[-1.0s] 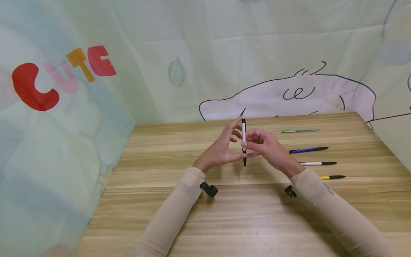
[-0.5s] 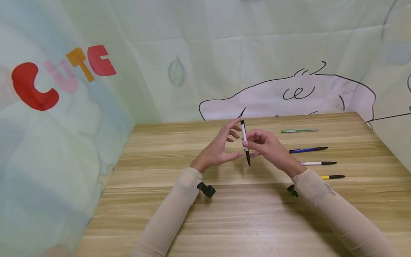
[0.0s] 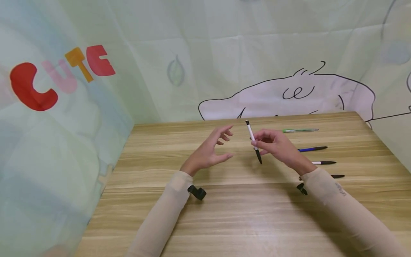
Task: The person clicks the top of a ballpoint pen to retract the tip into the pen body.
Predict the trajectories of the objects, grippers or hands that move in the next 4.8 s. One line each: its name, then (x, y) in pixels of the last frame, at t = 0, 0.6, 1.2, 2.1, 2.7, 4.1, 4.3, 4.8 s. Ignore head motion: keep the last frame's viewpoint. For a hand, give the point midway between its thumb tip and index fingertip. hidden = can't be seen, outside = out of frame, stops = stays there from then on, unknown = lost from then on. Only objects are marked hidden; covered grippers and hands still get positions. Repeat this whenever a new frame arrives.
white pen with black grip: (254, 142) (268, 140) (279, 137) (294, 136) (305, 136) (307, 139) (307, 139) (303, 140)
left hand: (225, 140) (213, 145) (204, 149) (194, 151) stops
right hand: (244, 141) (257, 139) (267, 137) (281, 136) (290, 135) (294, 140) stops

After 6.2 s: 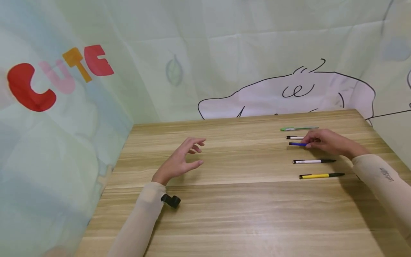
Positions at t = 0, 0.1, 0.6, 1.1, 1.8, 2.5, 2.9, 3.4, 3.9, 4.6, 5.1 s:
blue pen with black grip: (306, 145) (306, 144) (304, 140) (299, 138) (284, 139) (272, 137) (267, 136) (260, 136) (255, 135) (250, 134) (249, 135)
left hand: (198, 150) (198, 150) (201, 149) (205, 145) (214, 140) (222, 137) (227, 136) (236, 133) (241, 130) stops
right hand: (295, 146) (295, 144) (293, 141) (286, 138) (272, 139) (261, 137) (257, 137) (250, 135) (245, 136) (240, 134) (239, 135)

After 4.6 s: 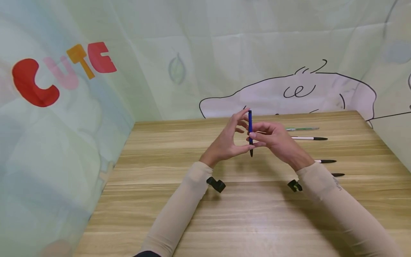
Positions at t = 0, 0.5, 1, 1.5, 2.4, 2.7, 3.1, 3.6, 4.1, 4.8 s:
blue pen with black grip: (250, 133) (250, 134) (250, 135) (249, 134) (254, 133) (267, 131) (280, 131) (293, 134) (301, 137) (308, 144)
left hand: (243, 128) (243, 130) (242, 130) (242, 130) (237, 129) (228, 132) (220, 135) (211, 139) (203, 142) (197, 144)
right hand: (241, 133) (240, 134) (240, 134) (240, 133) (243, 133) (256, 131) (270, 131) (281, 133) (288, 136) (295, 144)

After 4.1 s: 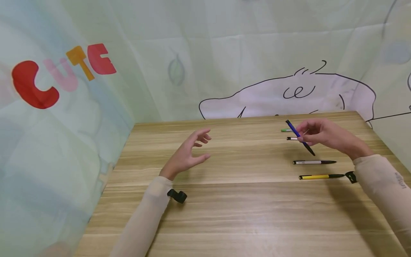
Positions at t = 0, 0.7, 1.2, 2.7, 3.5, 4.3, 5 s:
blue pen with black grip: (301, 138) (308, 145) (312, 150) (304, 149) stops
right hand: (288, 137) (295, 145) (299, 151) (296, 147) (296, 162) (298, 163) (300, 164)

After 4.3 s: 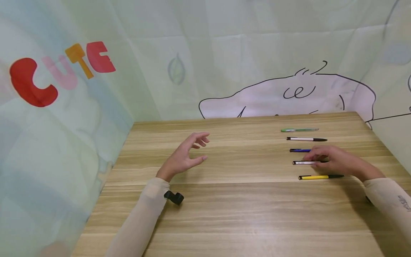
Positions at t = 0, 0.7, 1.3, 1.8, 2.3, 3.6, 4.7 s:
pale pink pen with black grip: (313, 163) (313, 164) (310, 155) (302, 146) (293, 139) (261, 131) (250, 129)
left hand: (201, 146) (202, 146) (204, 145) (207, 140) (214, 137) (236, 127) (242, 121)
right hand: (298, 163) (300, 164) (299, 156) (289, 146) (281, 138) (251, 130) (240, 128)

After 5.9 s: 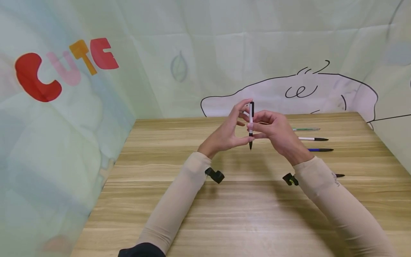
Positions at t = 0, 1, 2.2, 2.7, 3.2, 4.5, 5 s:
pale pink pen with black grip: (251, 126) (271, 134) (304, 150) (317, 155) (319, 161) (316, 161) (309, 162)
left hand: (245, 120) (220, 131) (199, 142) (197, 144) stops
right hand: (240, 124) (260, 135) (292, 149) (304, 154) (306, 161) (304, 161) (304, 165)

